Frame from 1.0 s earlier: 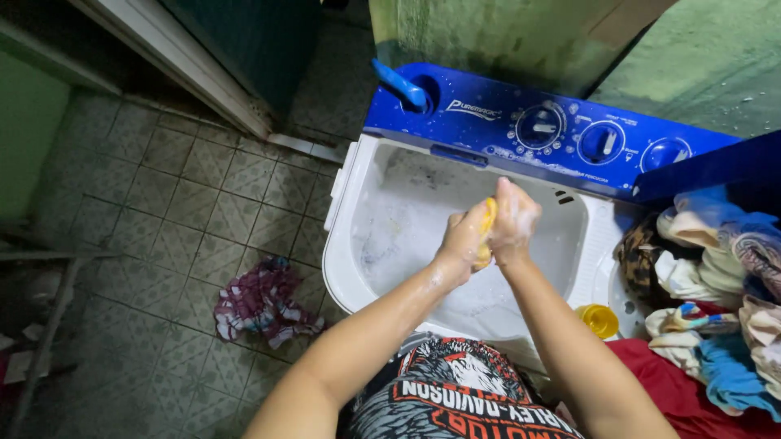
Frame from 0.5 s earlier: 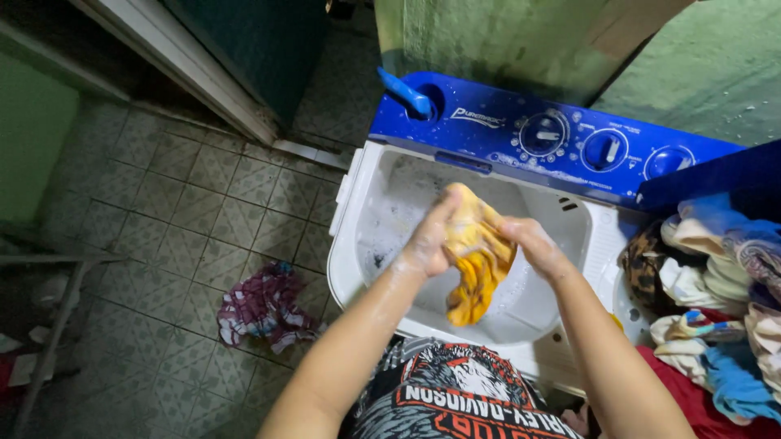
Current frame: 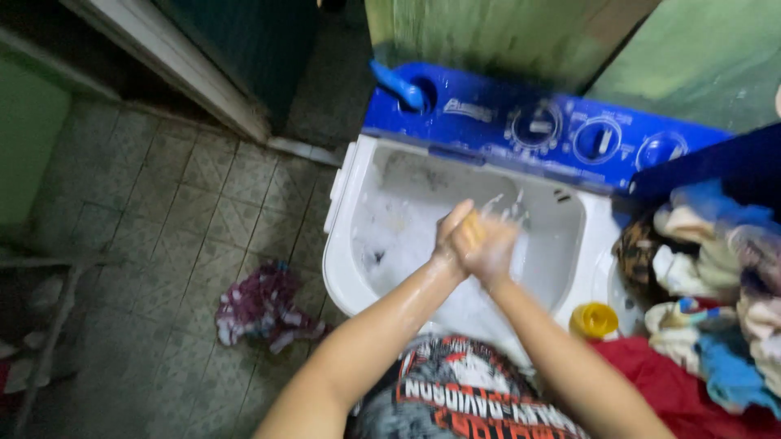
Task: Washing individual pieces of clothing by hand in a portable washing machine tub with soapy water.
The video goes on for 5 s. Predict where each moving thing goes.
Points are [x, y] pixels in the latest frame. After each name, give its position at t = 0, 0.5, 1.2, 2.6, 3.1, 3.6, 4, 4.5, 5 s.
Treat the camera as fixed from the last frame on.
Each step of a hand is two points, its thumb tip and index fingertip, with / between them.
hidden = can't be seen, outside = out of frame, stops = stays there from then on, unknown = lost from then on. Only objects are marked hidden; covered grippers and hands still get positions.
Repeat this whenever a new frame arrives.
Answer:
small yellow garment: [472, 232] [498, 230] [500, 220] [464, 211] [481, 220] [461, 223] [461, 248] [474, 252] [487, 256]
left hand: [480, 206]/[489, 216] [505, 192]/[516, 205] [454, 237]/[445, 230] [449, 207]/[465, 205] [428, 197]/[447, 193] [453, 193]/[455, 197] [453, 206]/[455, 225] [458, 213]/[475, 213] [482, 224]/[487, 226]
right hand: [464, 239]/[466, 253] [519, 222]/[504, 212] [549, 243]/[552, 239] [495, 231]/[502, 228] [518, 244]/[508, 225] [473, 220]/[474, 213] [471, 203]/[476, 224] [458, 211]/[464, 225] [491, 184]/[497, 202]

